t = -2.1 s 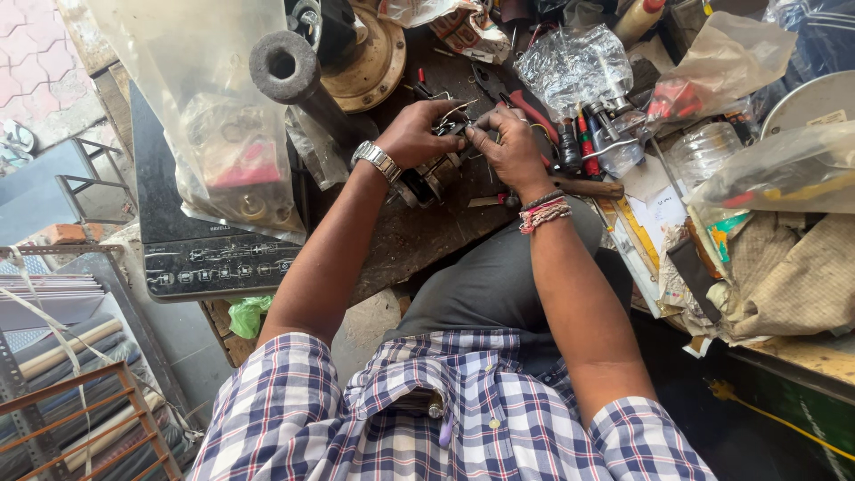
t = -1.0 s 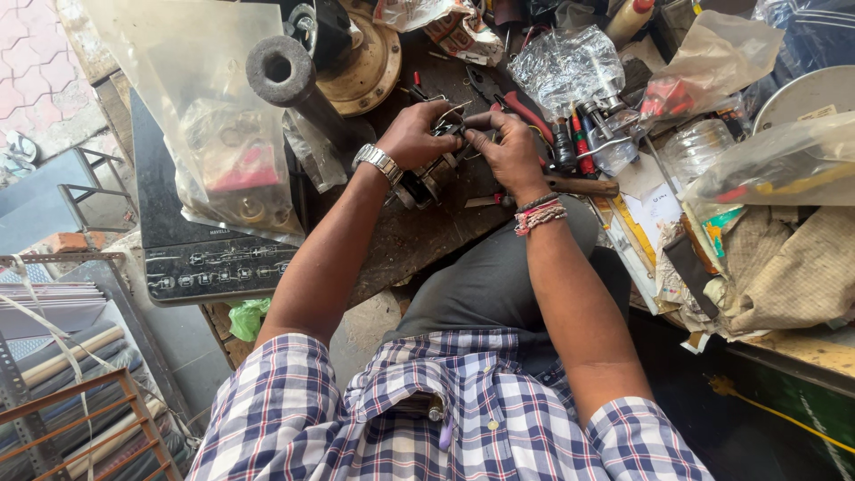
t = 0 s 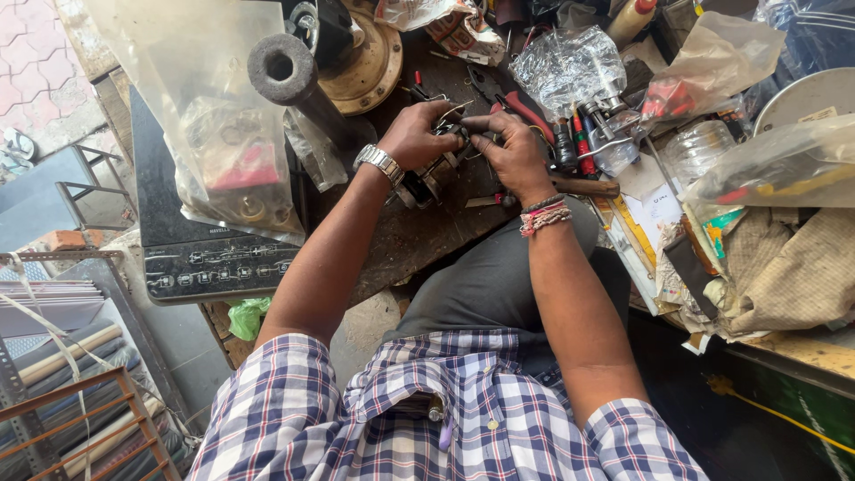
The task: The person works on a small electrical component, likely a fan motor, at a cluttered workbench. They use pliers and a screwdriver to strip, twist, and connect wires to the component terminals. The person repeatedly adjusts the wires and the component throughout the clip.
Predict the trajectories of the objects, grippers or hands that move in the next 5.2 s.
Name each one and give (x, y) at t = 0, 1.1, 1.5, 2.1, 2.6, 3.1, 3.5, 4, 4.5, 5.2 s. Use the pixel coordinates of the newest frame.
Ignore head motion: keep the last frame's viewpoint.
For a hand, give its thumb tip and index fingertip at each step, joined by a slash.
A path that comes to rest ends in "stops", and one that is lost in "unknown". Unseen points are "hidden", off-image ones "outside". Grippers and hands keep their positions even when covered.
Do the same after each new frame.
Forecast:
right hand: (471, 139)/(467, 123) (468, 150)/(474, 142) (466, 146)/(482, 128) (473, 142)/(484, 127) (479, 127)/(484, 122) (485, 133)/(488, 118) (490, 127)/(489, 128) (498, 130)/(494, 129) (489, 131)/(484, 132) (580, 104)/(575, 108)

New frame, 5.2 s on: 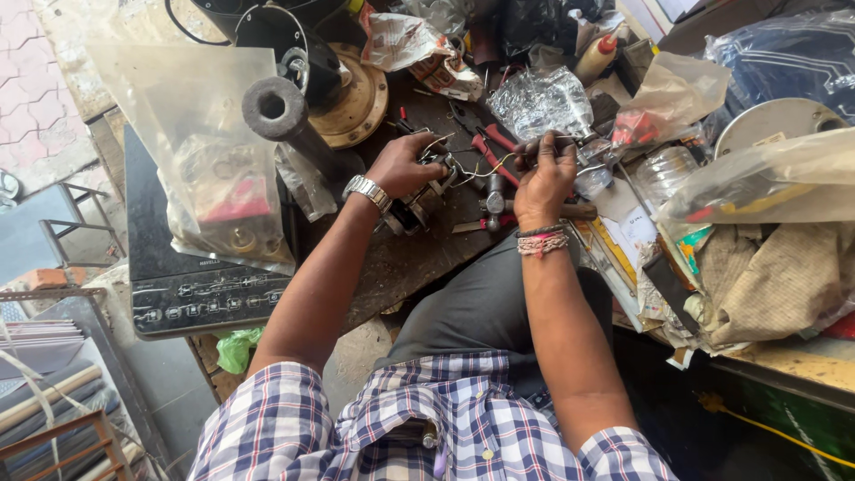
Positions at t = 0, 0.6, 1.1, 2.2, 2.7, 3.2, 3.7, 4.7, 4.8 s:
right hand: (555, 133)/(551, 137) (434, 278)/(433, 268) (520, 414)/(548, 442) (573, 431)/(591, 460) (550, 391)/(567, 438) (578, 456)/(580, 453) (575, 436)/(582, 446) (558, 420)/(574, 451) (526, 405)/(538, 438)

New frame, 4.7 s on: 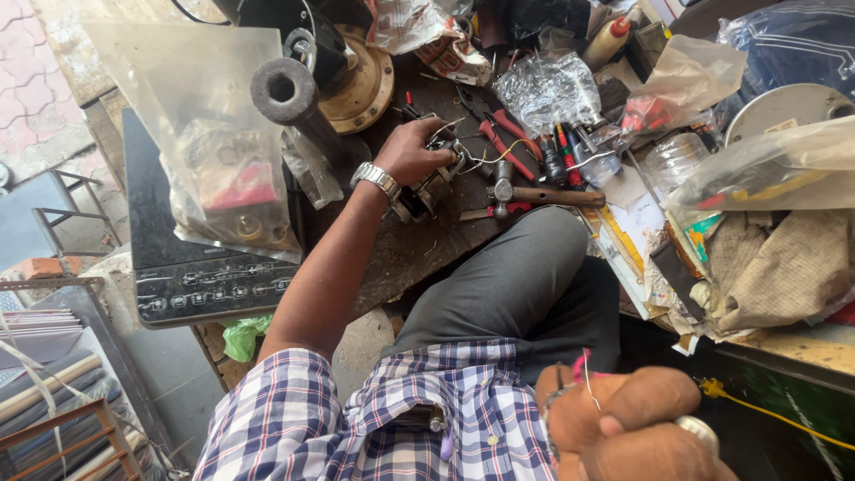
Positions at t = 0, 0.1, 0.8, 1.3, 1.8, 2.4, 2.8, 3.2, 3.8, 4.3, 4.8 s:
right hand: (581, 417)/(597, 448) (551, 402)/(563, 436) (524, 170)/(518, 146) (593, 395)/(586, 387) (537, 461)/(568, 463) (531, 451)/(543, 443) (520, 382)/(527, 392) (504, 169)/(500, 162) (495, 166)/(500, 157) (496, 164)/(501, 156) (512, 139)/(496, 130)

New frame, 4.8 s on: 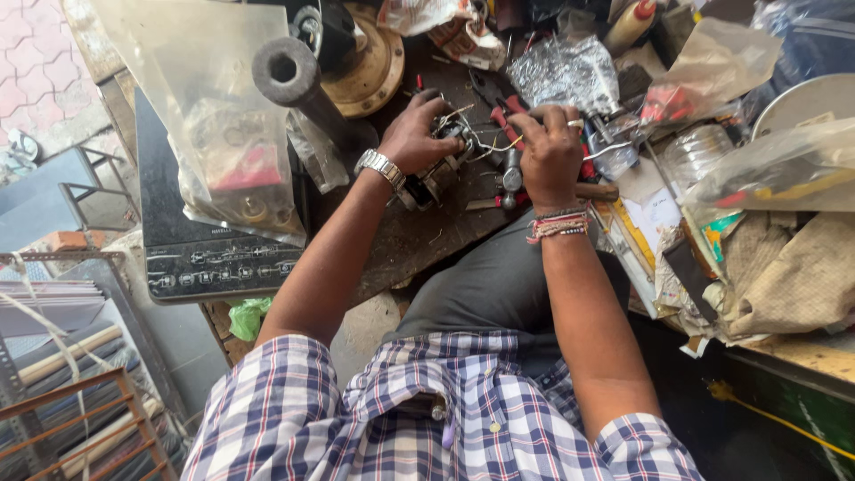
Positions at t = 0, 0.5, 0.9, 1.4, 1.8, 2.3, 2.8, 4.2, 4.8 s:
crinkled silver foil pouch: (564, 76) (564, 76) (564, 76) (562, 75) (549, 79) (540, 87) stops
right hand: (528, 126)/(511, 116) (522, 121)/(507, 109) (509, 121)/(500, 114) (491, 133)/(478, 127) (487, 130)/(474, 124) (481, 132)/(471, 125) (484, 139)/(481, 119) (433, 182)/(464, 133) (432, 158)/(460, 129)

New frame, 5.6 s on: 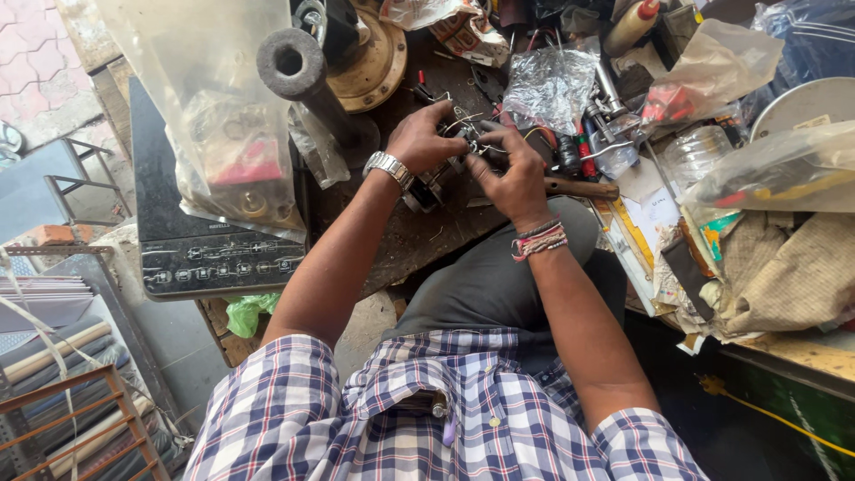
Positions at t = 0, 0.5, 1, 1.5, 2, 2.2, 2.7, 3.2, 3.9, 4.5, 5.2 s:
left hand: (462, 146)/(446, 103) (466, 149)/(456, 119) (463, 146)/(454, 121) (463, 144)/(464, 120) (461, 151)/(463, 117) (461, 150)/(463, 119) (463, 151)/(467, 126) (466, 150)/(467, 121) stops
right hand: (471, 159)/(483, 139) (473, 155)/(469, 134) (473, 154)/(475, 136) (474, 157)/(474, 135) (475, 154)/(474, 137) (477, 151)/(478, 135) (489, 176)/(492, 161) (484, 157)/(486, 144) (480, 147)/(480, 145) (475, 149)/(473, 143) (481, 144)/(479, 139)

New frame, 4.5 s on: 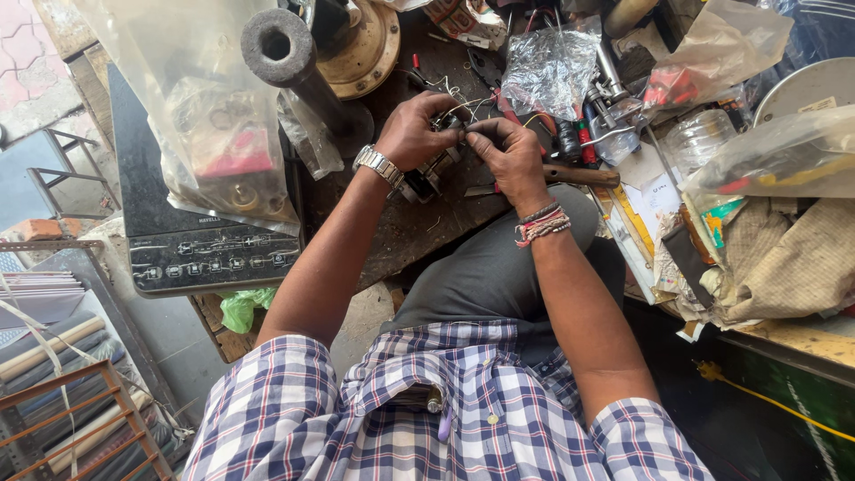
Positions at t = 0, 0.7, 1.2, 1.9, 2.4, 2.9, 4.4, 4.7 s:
left hand: (461, 135)/(458, 105) (461, 135)/(459, 105) (463, 135)/(460, 115) (458, 130)/(458, 105) (457, 126)/(453, 106) (455, 127)/(453, 108) (462, 133)/(465, 111) (448, 120)/(448, 102)
right hand: (471, 137)/(469, 132) (477, 132)/(476, 127) (475, 134)/(475, 128) (479, 144)/(474, 128) (472, 144)/(474, 129) (477, 138)/(481, 130) (475, 144)/(481, 135) (494, 149)/(490, 133)

